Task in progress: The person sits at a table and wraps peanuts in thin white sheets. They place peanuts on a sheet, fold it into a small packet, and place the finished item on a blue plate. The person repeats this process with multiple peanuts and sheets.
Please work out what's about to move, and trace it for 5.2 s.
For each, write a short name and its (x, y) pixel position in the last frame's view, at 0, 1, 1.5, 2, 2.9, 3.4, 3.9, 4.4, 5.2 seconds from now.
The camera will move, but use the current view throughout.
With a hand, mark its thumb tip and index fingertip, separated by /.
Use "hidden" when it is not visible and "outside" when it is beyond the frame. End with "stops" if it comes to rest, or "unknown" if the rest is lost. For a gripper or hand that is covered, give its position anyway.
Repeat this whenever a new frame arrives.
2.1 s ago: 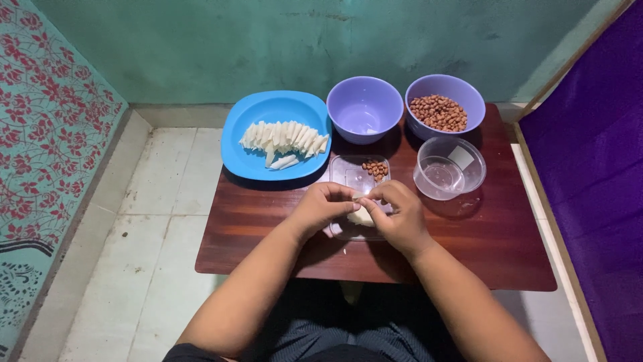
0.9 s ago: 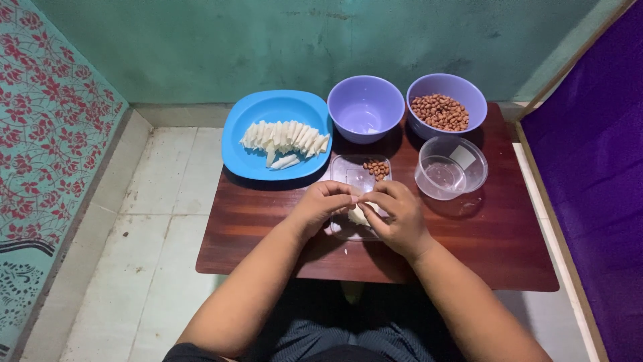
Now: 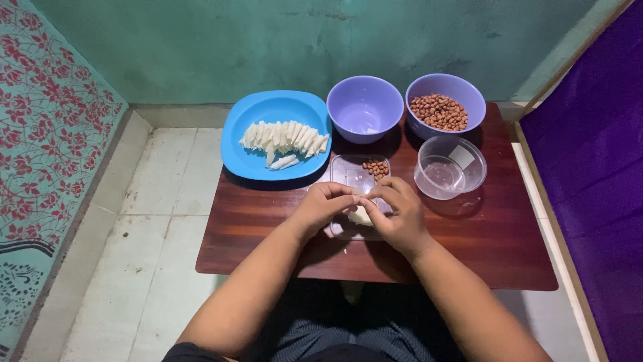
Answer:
small rolled white packet: (359, 198) (358, 194) (359, 191) (354, 196) (355, 190) (355, 188) (357, 193) (363, 193) (348, 182)
left hand: (356, 201)/(357, 195) (361, 204)/(360, 193) (357, 199)/(357, 192) (356, 196)/(358, 194) (353, 196)/(356, 192) (352, 195)/(354, 191) (351, 198)/(353, 193) (357, 203)/(357, 193) (339, 187)/(340, 179)
right hand: (360, 200)/(366, 199) (362, 199)/(363, 196) (362, 199)/(361, 195) (424, 159)/(446, 140) (372, 209)/(363, 175) (370, 200)/(367, 172) (356, 200)/(360, 194) (363, 195)/(365, 200) (358, 197)/(359, 190)

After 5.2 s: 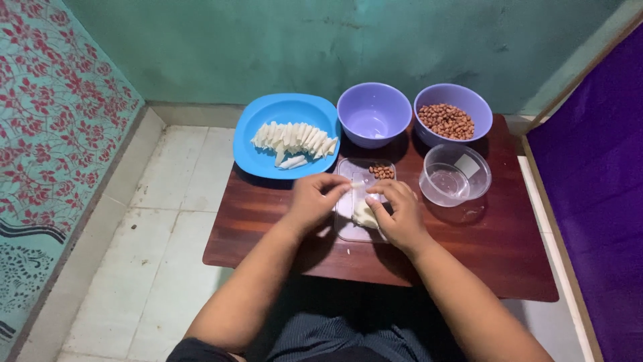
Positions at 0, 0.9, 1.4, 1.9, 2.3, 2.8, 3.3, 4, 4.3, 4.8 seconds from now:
small rolled white packet: (357, 185) (287, 156) (292, 158) stops
thin white wrapper sheet: hidden hidden (367, 211) (368, 213) (367, 211) (368, 197) (364, 198) (367, 209) (366, 210) (363, 199)
left hand: (347, 189)/(348, 181) (280, 161)/(282, 158) (264, 146)/(268, 139) (365, 215)/(363, 201) (360, 213)/(362, 201) (356, 191)/(354, 183) (357, 198)/(359, 190) (364, 203)/(365, 196) (364, 203)/(365, 196) (357, 194)/(357, 191)
right hand: (365, 200)/(366, 193) (361, 199)/(365, 191) (385, 193)/(379, 186) (374, 209)/(373, 202) (373, 212)/(375, 208) (383, 197)/(384, 190) (371, 201)/(374, 196) (374, 200)/(372, 204) (371, 204)/(372, 199) (391, 191)/(388, 182)

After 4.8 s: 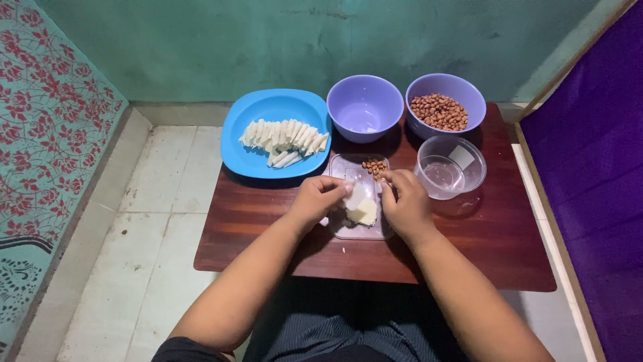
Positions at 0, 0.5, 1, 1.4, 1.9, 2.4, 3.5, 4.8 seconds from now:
thin white wrapper sheet: (355, 195) (348, 184) stops
right hand: (384, 185)/(380, 176) (386, 191)/(379, 177) (383, 192)/(382, 189) (386, 184)/(387, 185) (392, 191)/(385, 188) (390, 194)/(387, 190) stops

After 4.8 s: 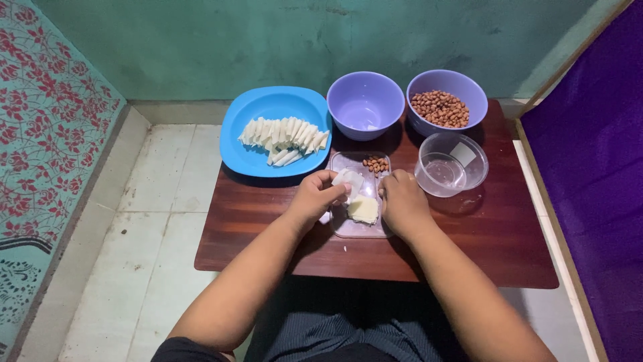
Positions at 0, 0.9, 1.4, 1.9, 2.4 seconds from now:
thin white wrapper sheet: (349, 183) (348, 184) (348, 184) (350, 184) (367, 184)
left hand: (346, 191)/(345, 186) (345, 192)/(346, 187) (345, 191)/(347, 186) (346, 191)/(348, 186) (365, 191)/(363, 187)
right hand: (384, 194)/(385, 193) (379, 185)/(384, 181) (381, 184)/(383, 184) (388, 182)/(388, 180) (394, 182)/(390, 179)

